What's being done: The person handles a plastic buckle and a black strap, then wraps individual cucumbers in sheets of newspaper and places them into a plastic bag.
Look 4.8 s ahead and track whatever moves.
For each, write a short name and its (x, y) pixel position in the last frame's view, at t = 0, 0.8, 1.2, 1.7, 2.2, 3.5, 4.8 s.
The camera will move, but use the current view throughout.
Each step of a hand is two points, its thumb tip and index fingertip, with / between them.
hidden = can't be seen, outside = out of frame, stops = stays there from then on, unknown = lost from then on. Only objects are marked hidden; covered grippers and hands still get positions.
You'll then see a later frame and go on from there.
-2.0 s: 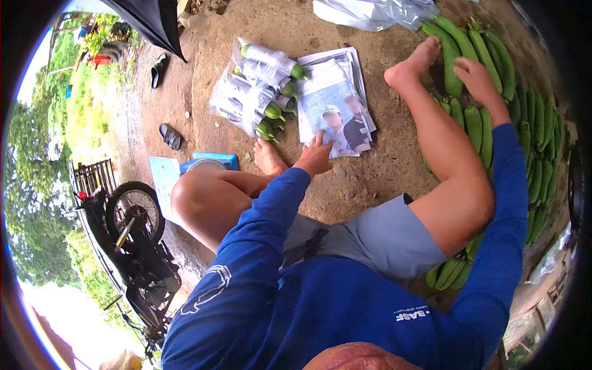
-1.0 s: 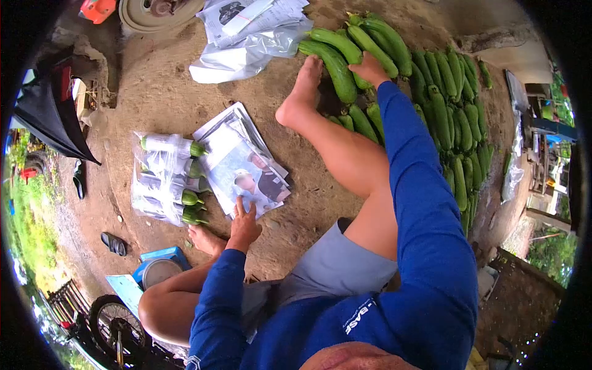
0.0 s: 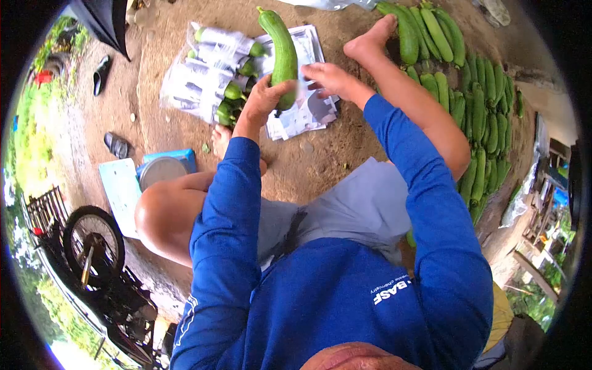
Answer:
long green cucumber: (284, 55) (301, 94) (298, 92) (299, 76) (330, 102) (308, 135) (343, 105)
newspaper sheet with portrait photo and blue border: (303, 109) (303, 109) (294, 102) (302, 80) (335, 109) (299, 151) (293, 105)
left hand: (292, 82)/(291, 78) (282, 116)/(282, 94) (291, 101)/(286, 91) (286, 79)/(287, 69) (315, 102)/(329, 73) (300, 141)/(315, 147) (289, 83)/(279, 76)
right hand: (301, 70)/(302, 75) (316, 112)/(317, 111) (307, 89)/(308, 91) (299, 88)/(293, 79) (320, 105)/(316, 104) (336, 118)/(336, 109) (340, 92)/(319, 98)

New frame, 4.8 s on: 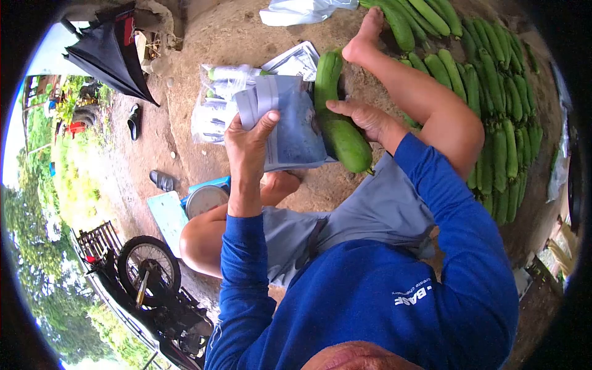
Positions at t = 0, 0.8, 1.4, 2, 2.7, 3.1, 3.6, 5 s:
long green cucumber: (333, 113) (345, 108) (359, 104) (313, 108) (294, 117) (307, 112) (313, 110) (304, 117)
newspaper sheet with portrait photo and blue border: (287, 125) (272, 105) (290, 105) stops
newspaper sheet with dark and pink photo: hidden (343, 68) (355, 45) (334, 110) (315, 109) (314, 113) (313, 116) (308, 129)
left hand: (273, 109)/(268, 104) (216, 114)/(220, 118) (293, 103)/(299, 105) (280, 107)/(309, 96) (289, 107)/(300, 98) (292, 111)/(307, 101) (282, 107)/(310, 97) (323, 123)/(313, 116)
right hand: (326, 102)/(315, 112) (335, 86)/(330, 87) (361, 57)/(345, 55) (340, 93)/(327, 100) (341, 76)/(336, 67) (334, 79)/(331, 71) (324, 86)/(323, 76) (318, 104)/(312, 99)

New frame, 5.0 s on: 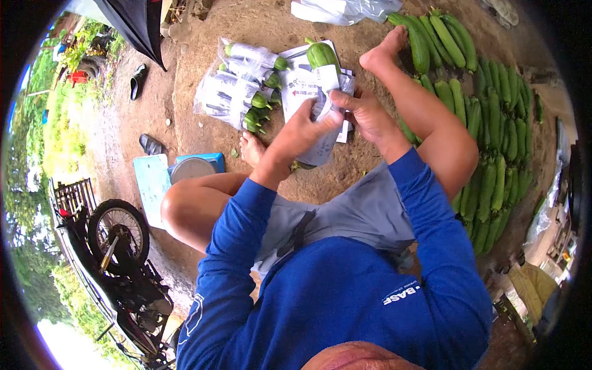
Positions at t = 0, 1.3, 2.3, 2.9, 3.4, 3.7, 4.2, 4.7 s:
long green cucumber: (319, 104) (283, 86) (314, 87) (317, 78) (293, 85) (272, 92) hidden hidden
newspaper sheet with dark and pink photo: (320, 116) (282, 84) (313, 85) (317, 76) (293, 83) (272, 91) hidden hidden
newspaper-wrapped cucumber: hidden (242, 96) (254, 97) (294, 147) (292, 154) stops
clear plastic bag of wrapped cucumbers: (239, 86) (225, 80) (231, 79) (229, 81) (229, 81) (223, 81) (223, 78) (234, 75)
left hand: (338, 112)/(325, 105) (242, 65)/(240, 53) (249, 102)/(257, 85) (295, 158)/(306, 152) (270, 105)/(267, 99) (236, 87)/(229, 81) (233, 91)/(229, 89) (237, 92)/(228, 86)
right hand: (336, 93)/(330, 89) (294, 99)/(298, 88) (322, 103)/(328, 97) (324, 92)/(331, 88) (304, 100)/(309, 91) (285, 105)/(288, 93) (242, 92)/(246, 91) (246, 89)/(247, 91)

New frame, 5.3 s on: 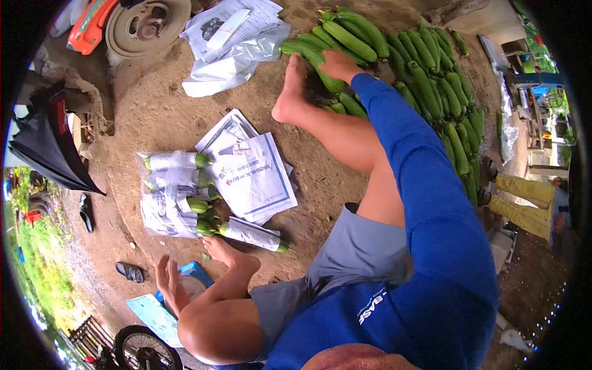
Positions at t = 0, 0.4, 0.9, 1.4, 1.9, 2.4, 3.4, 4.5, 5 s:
thick curved green cucumber: (315, 59) (316, 57) (323, 35) (173, 264) (96, 275) (84, 244) (111, 244) (134, 269) (260, 170)
newspaper sheet with black oval picture: (227, 28) (227, 28) (227, 28) (227, 28) (227, 28) (227, 28) (216, 19) (242, 142) (264, 181)
newspaper sheet with food photos: hidden hidden hidden hidden hidden hidden hidden (229, 100) (236, 122)
newspaper sheet with text columns and small photo: hidden hidden hidden hidden hidden hidden (212, 46) (174, 95) (174, 95)
left hand: (171, 262)/(164, 255) (148, 318)/(131, 304) (216, 294)/(197, 273) (253, 323)/(221, 240) (80, 300)/(101, 254) (82, 260)/(106, 227) (107, 269)/(133, 238) (168, 294)/(157, 262) (260, 200)/(244, 175)
right hand: (319, 67)/(327, 54) (314, 68)/(328, 52) (330, 42)/(321, 44) (232, 299)/(198, 260) (216, 75)/(221, 75) (214, 65)/(219, 59) outside (270, 163)/(271, 162) (293, 176)/(295, 175)

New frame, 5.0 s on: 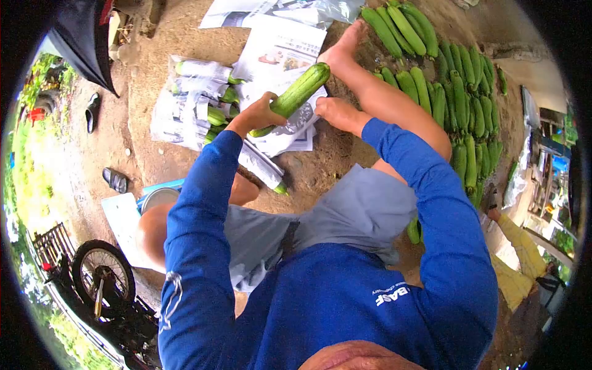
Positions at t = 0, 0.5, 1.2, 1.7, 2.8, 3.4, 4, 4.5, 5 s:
thick curved green cucumber: (292, 98) (300, 100) (295, 86) (293, 102) (312, 204) (261, 111) (240, 97) (224, 100) hidden
newspaper sheet with black oval picture: (289, 116) (288, 99) (295, 89) (289, 108) (286, 215) (263, 111) (243, 99) (228, 101) hidden
clear plastic bag of wrapped cucumbers: (192, 104) (192, 104) (192, 104) (192, 104) (192, 104) (189, 102) (186, 104) (186, 106) (174, 105)
left hand: (283, 125)/(275, 99) (290, 118)/(289, 102) (290, 93)/(282, 88) (285, 103)/(295, 78) (295, 234)/(299, 206) (206, 93)/(207, 88) (208, 119)/(201, 106) (184, 90)/(182, 84) (199, 91)/(195, 85)
right hand: (321, 116)/(323, 116) (326, 102)/(329, 102) (304, 101)/(300, 93) (295, 112)/(299, 107) (330, 223)/(313, 196) (278, 121)/(274, 111) (253, 103)/(251, 99) (235, 108)/(235, 98) (198, 102)/(198, 97)

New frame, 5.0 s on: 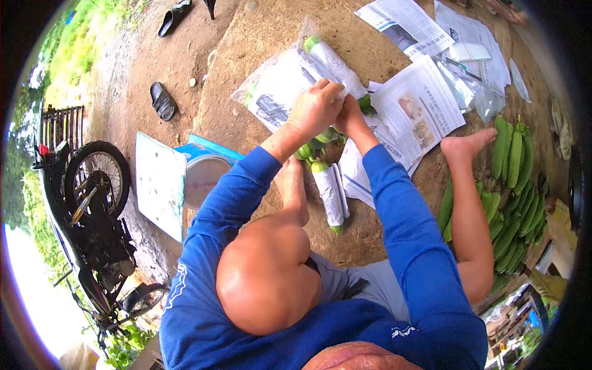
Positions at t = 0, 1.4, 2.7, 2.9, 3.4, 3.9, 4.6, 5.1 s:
clear plastic bag of wrapped cucumbers: (291, 85) (298, 92) (308, 87) (332, 102) stops
left hand: (339, 101)/(338, 90) (340, 95)/(332, 83) (345, 94)/(343, 83) (336, 99)/(333, 80) (382, 240)/(380, 230) (404, 281)/(402, 266) (406, 281)/(404, 267) (398, 275)/(397, 260)
right hand: (320, 101)/(321, 93) (328, 213)/(344, 202) (359, 105)/(361, 103) (422, 177)/(426, 170) (483, 255)/(482, 251) (485, 258)/(485, 253) (473, 259)/(476, 250) (473, 169)/(499, 176)

